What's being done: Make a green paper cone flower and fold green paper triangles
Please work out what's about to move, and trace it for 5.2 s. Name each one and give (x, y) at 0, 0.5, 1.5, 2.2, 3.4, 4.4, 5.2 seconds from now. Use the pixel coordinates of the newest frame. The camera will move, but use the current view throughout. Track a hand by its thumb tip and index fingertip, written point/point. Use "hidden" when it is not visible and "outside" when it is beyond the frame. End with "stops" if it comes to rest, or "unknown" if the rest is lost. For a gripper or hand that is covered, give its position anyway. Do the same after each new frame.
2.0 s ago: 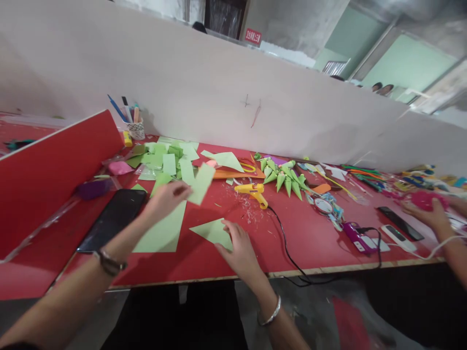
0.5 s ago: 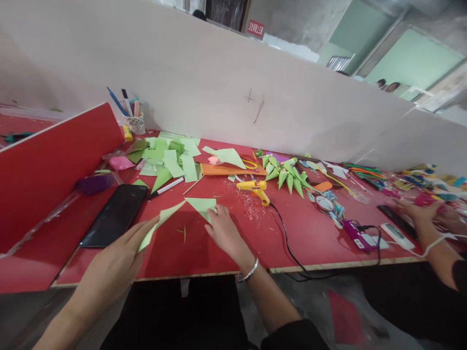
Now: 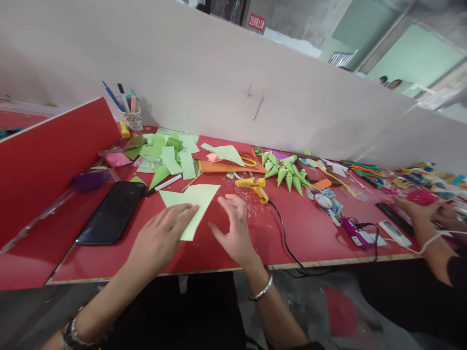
green paper sheet folded into a triangle: (196, 207) (223, 228) (216, 227) (216, 227) (215, 226) (216, 226) (222, 224)
left hand: (177, 227)/(196, 209) (207, 244)/(217, 223) (214, 237)/(216, 213) (212, 245)/(215, 213) (208, 254)/(215, 230) (205, 255)/(219, 234) (204, 257)/(220, 234)
right hand: (212, 222)/(214, 200) (235, 243)/(227, 243) (214, 223)/(220, 224) (214, 220)/(219, 222) (214, 219)/(219, 222) (215, 218)/(218, 221) (215, 265)/(205, 257)

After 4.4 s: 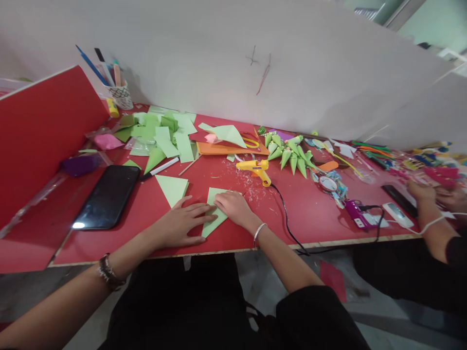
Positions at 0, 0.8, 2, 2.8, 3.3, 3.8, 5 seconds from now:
green paper sheet folded into a triangle: (215, 211) (220, 209) (223, 203) (220, 220) (217, 216) (215, 215) (211, 216)
left hand: (205, 239)/(218, 218) (203, 240)/(220, 218) (211, 239)/(223, 215) (203, 215)/(212, 214) (204, 231)/(207, 228) (204, 224)/(194, 227) (187, 253)/(201, 234)
right hand: (214, 202)/(218, 205) (215, 247)/(205, 240) (235, 215)/(229, 204) (234, 221)/(221, 215) (224, 232)/(219, 229) (218, 221)/(223, 221) (204, 230)/(212, 206)

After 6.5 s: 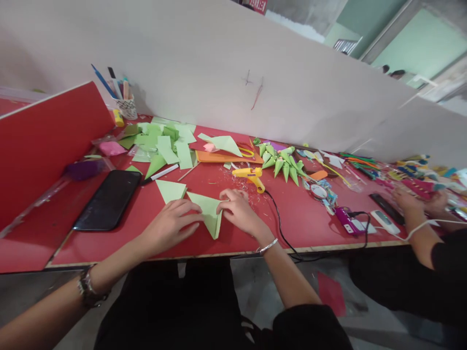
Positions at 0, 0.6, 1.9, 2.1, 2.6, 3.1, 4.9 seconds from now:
green paper sheet folded into a triangle: (209, 211) (223, 215) (226, 215) (224, 215) (224, 215) (224, 215) (210, 215)
left hand: (197, 223)/(205, 221) (209, 215)/(213, 206) (212, 215)/(215, 201) (212, 214)/(215, 204) (212, 215)/(215, 203) (213, 215)/(216, 201) (132, 197)/(130, 185)
right hand: (225, 209)/(218, 215) (226, 199)/(220, 199) (229, 199)/(224, 194) (228, 202)/(222, 197) (229, 203)/(223, 198) (232, 209)/(229, 201) (190, 178)/(186, 167)

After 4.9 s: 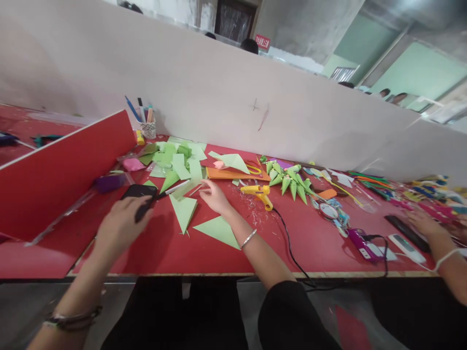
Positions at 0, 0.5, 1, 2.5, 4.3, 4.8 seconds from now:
green paper sheet folded into a triangle: (220, 230) (220, 230) (218, 231) (191, 244) (181, 234) (190, 191)
scissors with yellow and red handles: (249, 168) (249, 168) (249, 168) (249, 169) (280, 126) (269, 200)
right hand: (201, 193)/(198, 182) (219, 209)/(214, 203) (222, 244)/(227, 218) (244, 165)/(246, 162) (281, 138)/(277, 142) (257, 210)/(254, 216)

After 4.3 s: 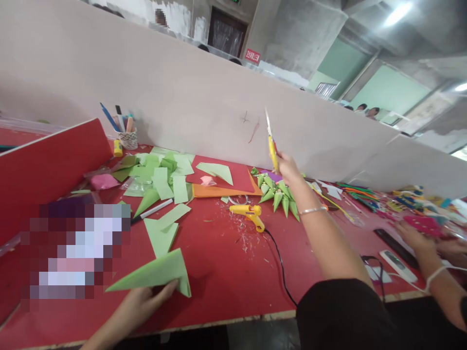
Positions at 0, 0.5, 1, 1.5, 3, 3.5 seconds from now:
green paper sheet folded into a triangle: (157, 273) (168, 223) (149, 181) (124, 176) (152, 179) (151, 181)
scissors with yellow and red handles: (271, 144) (262, 236) (206, 264) (199, 268) (201, 272) (205, 270)
left hand: (177, 283)/(175, 290) (180, 232)/(170, 258) (172, 196)/(163, 225) (168, 191)/(165, 223) (179, 197)/(169, 231) (184, 202)/(174, 235)
right hand: (273, 156)/(269, 159) (247, 249)/(245, 253) (197, 281)/(195, 273) (189, 295)/(191, 283) (199, 281)/(192, 287) (201, 279)/(194, 287)

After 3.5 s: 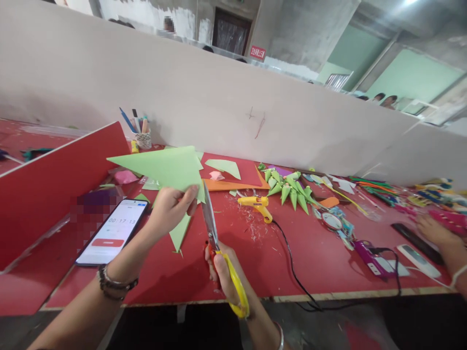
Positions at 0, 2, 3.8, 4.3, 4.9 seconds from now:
green paper sheet folded into a triangle: (168, 168) (182, 178) (183, 185) (174, 189) (164, 189)
left hand: (196, 187)/(189, 217) (205, 195)/(191, 223) (201, 195)/(188, 222) (190, 197)/(195, 203) (193, 199)/(192, 213)

